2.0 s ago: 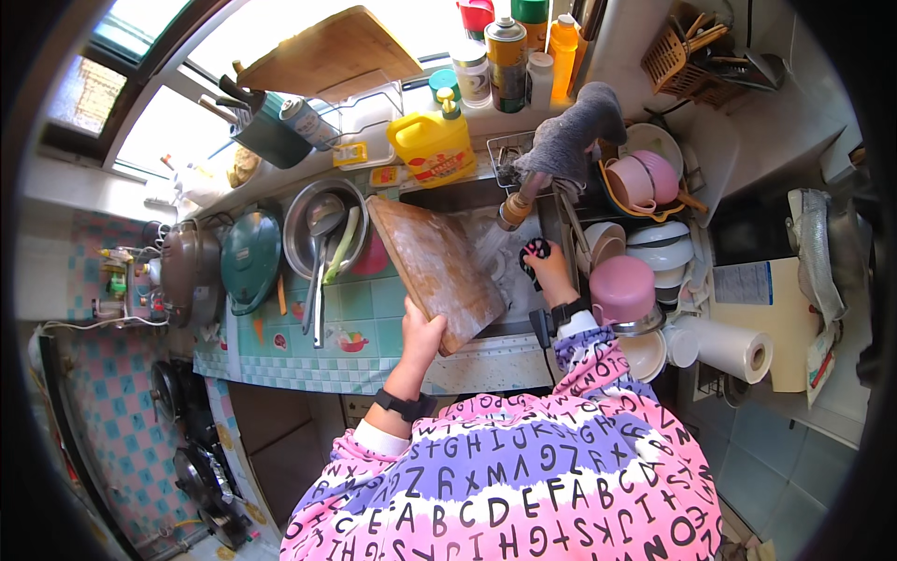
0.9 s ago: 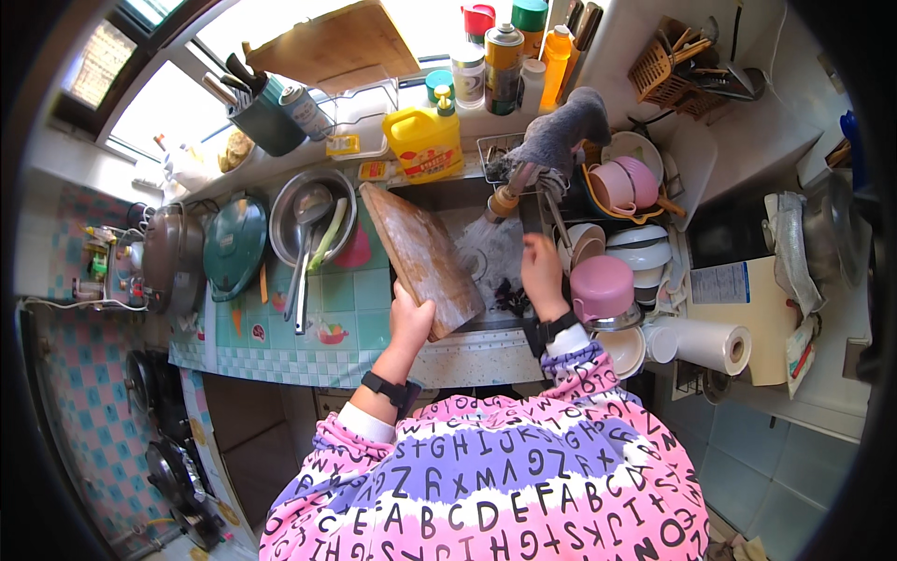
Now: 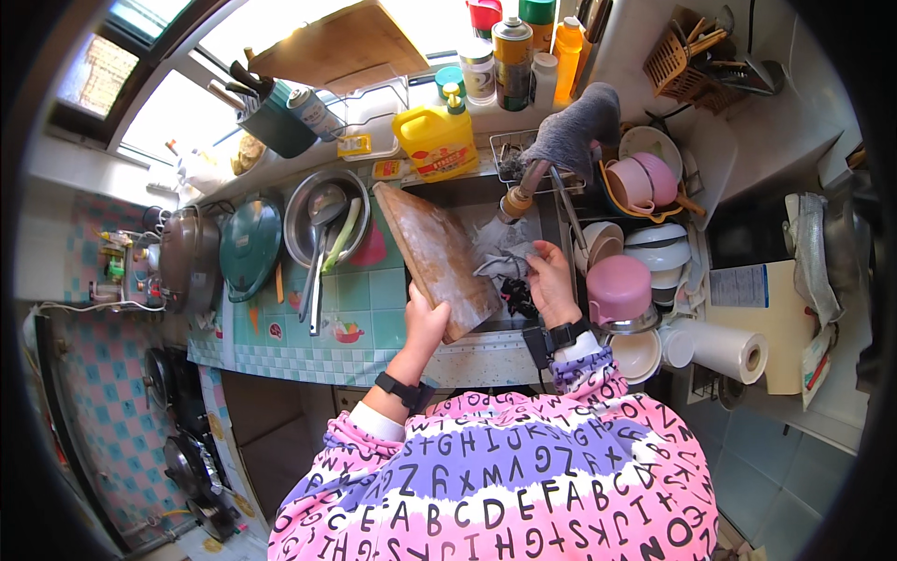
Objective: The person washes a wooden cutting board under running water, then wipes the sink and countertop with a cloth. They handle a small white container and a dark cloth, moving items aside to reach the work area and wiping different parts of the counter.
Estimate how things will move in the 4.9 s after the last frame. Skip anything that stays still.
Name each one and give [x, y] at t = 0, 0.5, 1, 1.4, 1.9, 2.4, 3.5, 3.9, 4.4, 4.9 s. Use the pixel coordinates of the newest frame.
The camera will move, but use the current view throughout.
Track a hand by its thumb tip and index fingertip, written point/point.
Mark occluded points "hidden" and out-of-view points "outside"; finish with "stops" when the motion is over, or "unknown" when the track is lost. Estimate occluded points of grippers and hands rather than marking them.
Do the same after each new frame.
wooden cutting board: [436, 259] [428, 274] [435, 263] [456, 254] [453, 247] [455, 247] [467, 248] stops
small grey scrubbing cloth: [506, 261] [522, 259] [526, 263] [521, 256] [459, 248] [456, 230] hidden hidden hidden hidden
gooseneck faucet with spray head: [520, 195] [520, 195] [520, 195] [520, 195] [520, 195] [520, 195] [518, 199] [511, 191] [512, 193] [501, 183]
left hand: [444, 301]/[421, 275] [414, 316]/[402, 294] [414, 305]/[406, 277] [446, 301]/[429, 270] [453, 299]/[435, 269] [458, 300]/[436, 267] [466, 297]/[445, 264] stops
right hand: [529, 254]/[534, 241] [542, 257]/[537, 248] [543, 258]/[537, 250] [539, 265]/[535, 258] [463, 268]/[457, 248] [463, 252]/[457, 237] [498, 228]/[511, 210] [481, 207]/[494, 195] [483, 210]/[494, 201] [470, 190]/[474, 187]

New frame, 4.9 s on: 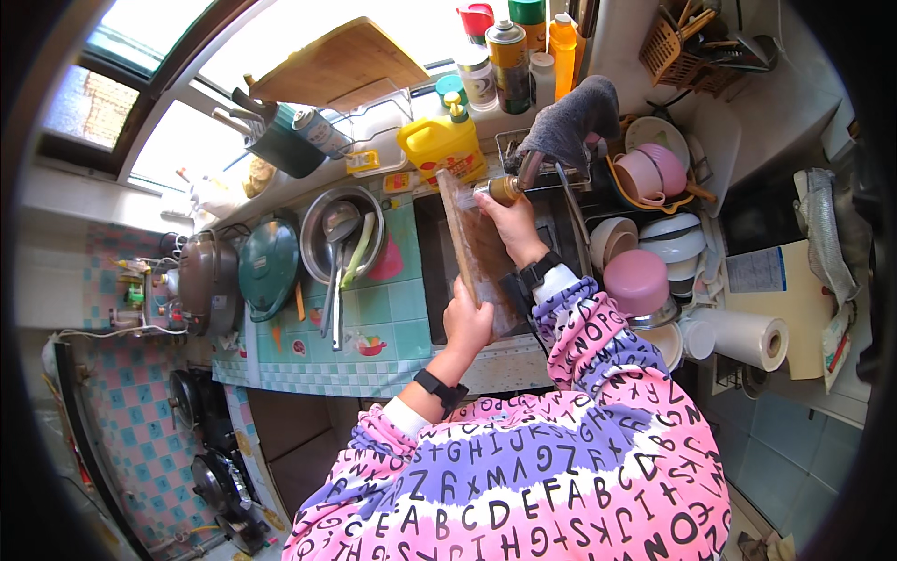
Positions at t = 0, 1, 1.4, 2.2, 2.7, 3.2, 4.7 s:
grey and purple towel: [572, 121] [572, 121] [572, 121] [572, 121] [572, 121] [572, 121] [594, 395]
gooseneck faucet with spray head: [507, 188] [519, 202] [521, 201] [516, 193] stops
left hand: [484, 302]/[459, 272] [485, 299]/[461, 268] [486, 296]/[463, 268] [496, 283]/[464, 269] [495, 284]/[461, 267] [494, 282]/[463, 266] [504, 272]/[478, 262]
right hand: [478, 197]/[483, 194] [498, 227]/[505, 218] [503, 224]/[511, 212] [491, 209]/[507, 195] [546, 300]/[548, 290] [553, 298]/[552, 291] [642, 372]/[629, 349]

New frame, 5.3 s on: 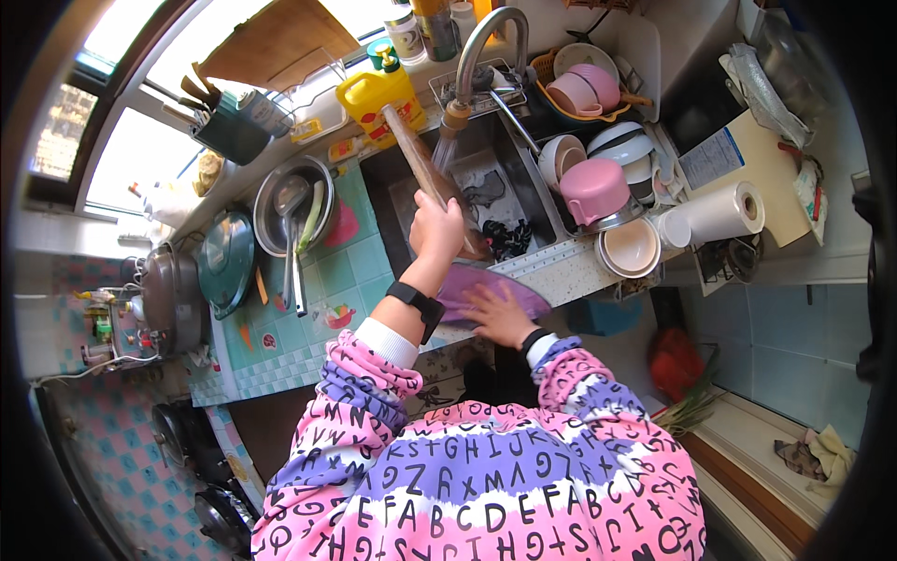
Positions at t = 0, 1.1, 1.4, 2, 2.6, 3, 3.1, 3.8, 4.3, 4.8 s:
grey and purple towel: [491, 295] [507, 276] stops
right hand: [477, 332]/[464, 310] [450, 145]/[457, 122] [436, 140]/[441, 130] [437, 138]/[437, 132] [444, 137]/[454, 123] [445, 141]/[454, 128] [445, 143]/[452, 132] [442, 146]/[443, 144] [435, 141]/[437, 140] [440, 138]/[455, 125]

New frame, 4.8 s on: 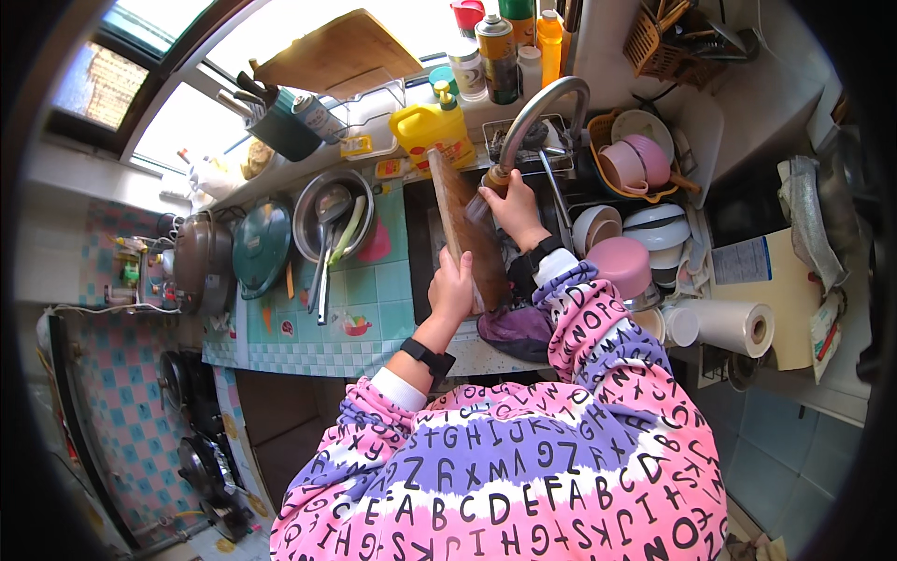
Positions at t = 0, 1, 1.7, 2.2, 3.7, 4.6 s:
wooden cutting board: [465, 230] [456, 238] [438, 246] [402, 243] [425, 243] [401, 214]
black patterned dishcloth: [522, 281] [522, 281] [522, 281] [512, 279] hidden [496, 298]
gooseneck faucet with spray head: [499, 175] [479, 172] stops
left hand: [467, 253]/[450, 245] [454, 264]/[439, 256] [433, 284]/[425, 278] [402, 279]/[391, 273] [415, 330]/[402, 308] [430, 304]/[403, 266]
right hand: [482, 189]/[499, 177] [491, 247]/[493, 228] [529, 180]/[534, 158] [509, 290]/[512, 278] [446, 226]/[445, 220] [381, 205]/[388, 198]

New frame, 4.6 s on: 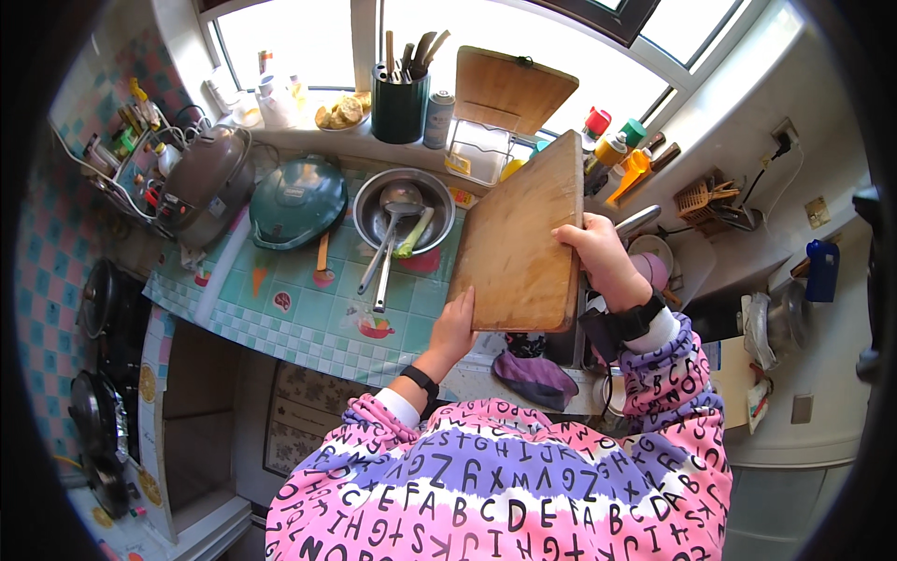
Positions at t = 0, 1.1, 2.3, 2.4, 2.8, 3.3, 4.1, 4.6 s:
wooden cutting board: [521, 243] [475, 208] [482, 222] [487, 228] [520, 283] [648, 375] outside outside
left hand: [474, 329]/[470, 287] [435, 309]/[433, 276] [453, 294]/[447, 263] [449, 299]/[443, 268] [420, 305]/[412, 272] [474, 298]/[473, 273] [613, 462]/[627, 449] [640, 460]/[651, 453]
right hand: [558, 231]/[551, 228] [508, 197]/[491, 186] [499, 208]/[493, 193] [504, 218]/[505, 211] [533, 291]/[539, 274] [640, 388]/[667, 376] outside outside

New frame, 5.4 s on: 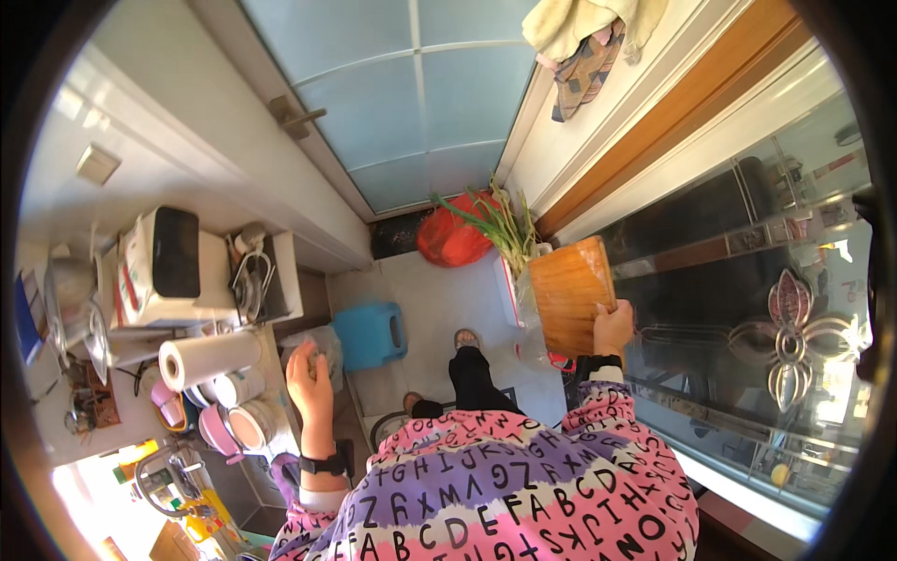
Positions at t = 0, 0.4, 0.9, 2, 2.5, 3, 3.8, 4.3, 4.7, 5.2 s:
wooden cutting board: [572, 296] [566, 268] [572, 272] hidden hidden hidden hidden hidden hidden hidden
grey and purple towel: [285, 477] [285, 477] [285, 477] [285, 477] [292, 480] [300, 483] outside outside [196, 527] [270, 501]
left hand: [319, 360]/[312, 346] [341, 353]/[336, 341] [361, 346]/[356, 335] [335, 539]/[329, 541] outside [360, 541]/[346, 550] [369, 544]/[360, 538] [311, 557]/[293, 560] [278, 545]/[269, 537] [269, 514]/[268, 507]
right hand: [600, 307]/[613, 305] [581, 280]/[592, 277] [602, 278]/[612, 271] [318, 381]/[310, 372] [309, 471]/[286, 472] [298, 472]/[297, 463] [267, 555]/[269, 556] [223, 559]/[222, 556] [187, 527]/[180, 521] [252, 480]/[249, 472]

